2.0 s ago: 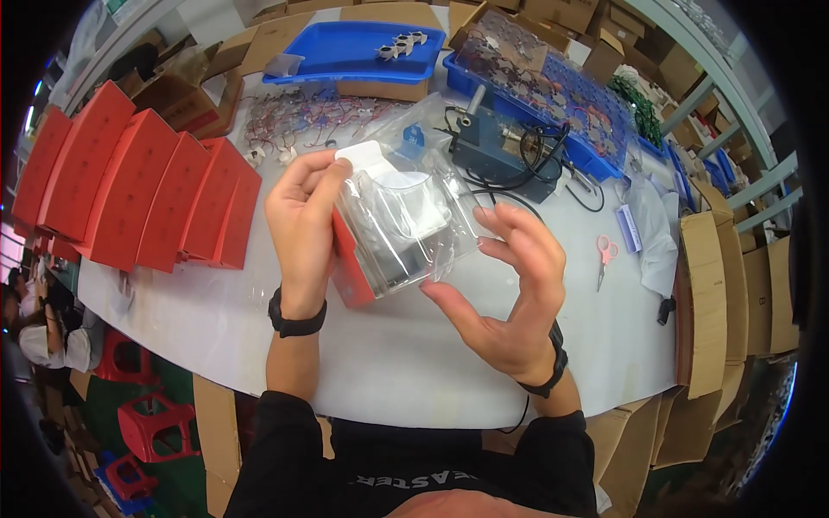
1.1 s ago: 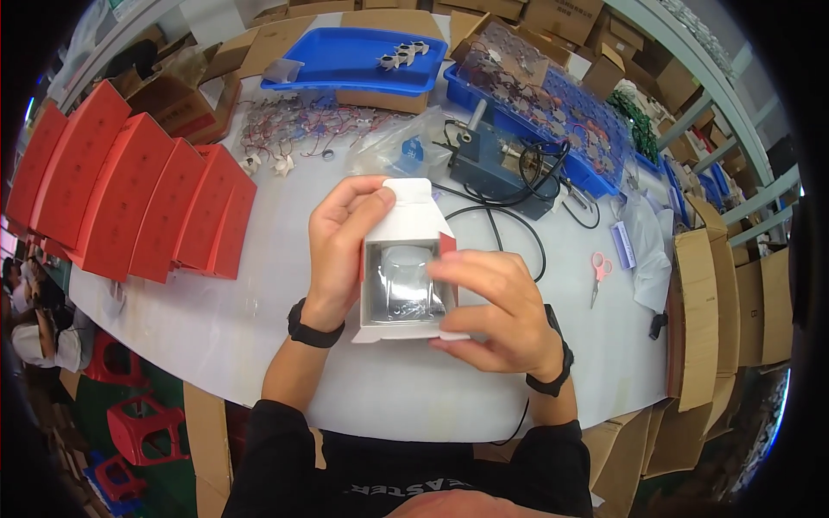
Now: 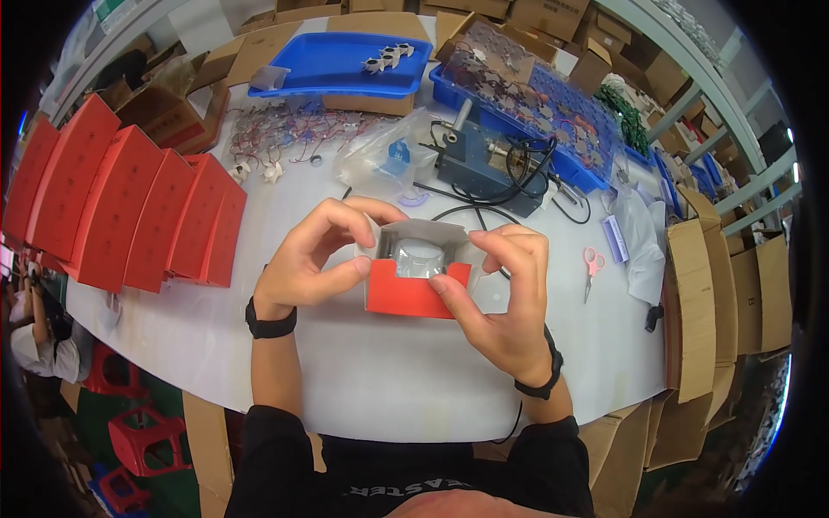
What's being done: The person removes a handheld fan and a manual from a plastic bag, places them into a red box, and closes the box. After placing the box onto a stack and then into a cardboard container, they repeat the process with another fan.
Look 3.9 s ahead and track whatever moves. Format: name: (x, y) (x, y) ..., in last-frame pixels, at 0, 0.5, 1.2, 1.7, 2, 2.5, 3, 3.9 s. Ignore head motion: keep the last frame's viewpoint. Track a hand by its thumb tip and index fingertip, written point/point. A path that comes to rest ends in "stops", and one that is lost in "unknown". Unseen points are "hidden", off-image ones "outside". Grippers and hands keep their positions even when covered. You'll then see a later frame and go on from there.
red cardboard box: (418, 275) (419, 284) (410, 284) (410, 271) (421, 280) (423, 284) (418, 281) (401, 292)
left hand: (368, 267)/(362, 239) (389, 309)/(387, 231) (392, 284)/(405, 255) (392, 283)/(405, 249) (412, 284)/(423, 250) (416, 254)/(425, 237) (411, 251)/(419, 243) (392, 282)/(378, 275)
right hand: (442, 280)/(471, 235) (445, 270)/(467, 227) (444, 276)/(444, 227) (436, 282)/(425, 247) (439, 284)/(437, 240) (446, 268)/(443, 239) (447, 265)/(441, 237) (424, 342)/(433, 231)

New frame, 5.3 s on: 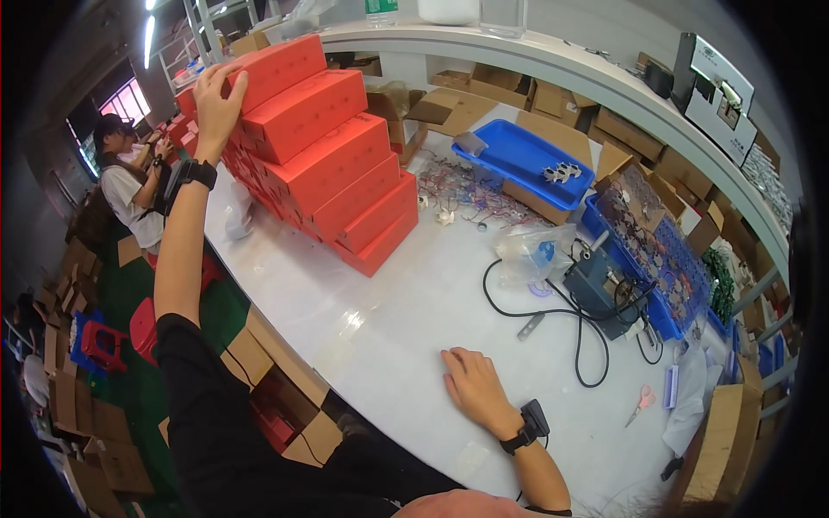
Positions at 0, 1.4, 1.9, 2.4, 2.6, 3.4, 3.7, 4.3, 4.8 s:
white plastic sleeve bag: (237, 218) (238, 276) (485, 311) (517, 298) (514, 304) (508, 320) (485, 291) (475, 305) (462, 287)
gray handheld fan: hidden hidden (459, 304) (500, 286) (502, 290) (508, 316) (516, 336) (505, 354) (506, 362)
left hand: (244, 76)/(230, 59) (224, 285)/(228, 281) (429, 306)/(449, 283) (480, 261)/(492, 256) (491, 256)/(503, 258) (501, 272)/(516, 278) (470, 242)/(486, 235) (474, 330)/(504, 307) (471, 348)/(508, 324)
right hand: (450, 379)/(446, 354) (446, 381)/(443, 365) (549, 336)/(558, 314) (571, 331)/(557, 317) (552, 336)/(541, 325) (506, 354)/(503, 340) (507, 355)/(518, 330) (498, 360)/(511, 346) (505, 393)/(523, 389)

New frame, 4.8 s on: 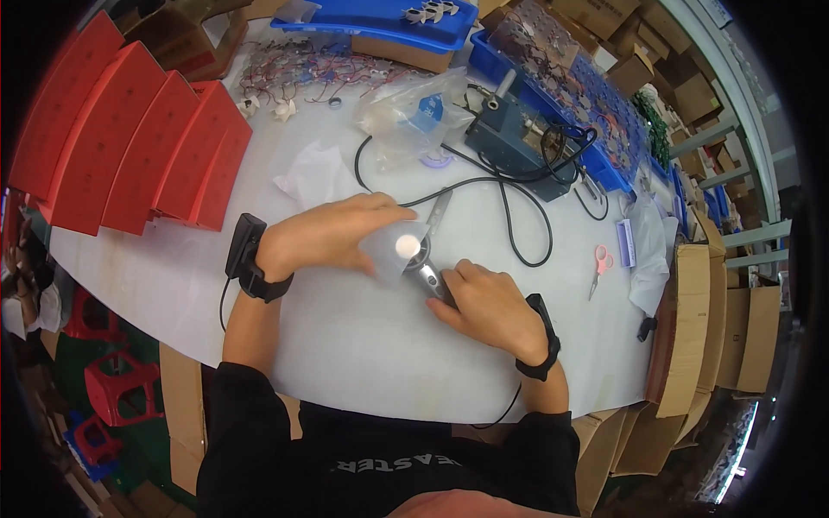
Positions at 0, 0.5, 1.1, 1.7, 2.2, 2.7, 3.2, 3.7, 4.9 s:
white plastic sleeve bag: (330, 192) (311, 202) stops
gray handheld fan: (422, 268) (428, 275) (436, 275) (444, 273) (445, 281) (445, 286) (436, 284) (431, 285) (433, 291)
left hand: (371, 267)/(407, 220) (410, 290)/(430, 260) (416, 285)/(426, 266) (429, 282)/(438, 259) (430, 286)/(436, 262) (428, 286)/(439, 263) (413, 284)/(414, 275) (413, 288)/(421, 273) (417, 291)/(419, 276)
right hand: (436, 307)/(456, 291) (441, 292)/(447, 280) (443, 292)/(452, 280) (454, 296)/(456, 279) (469, 306)/(472, 294) (465, 305)/(466, 289) (456, 307)/(464, 299) (452, 309)/(461, 300) (460, 326)/(469, 317)

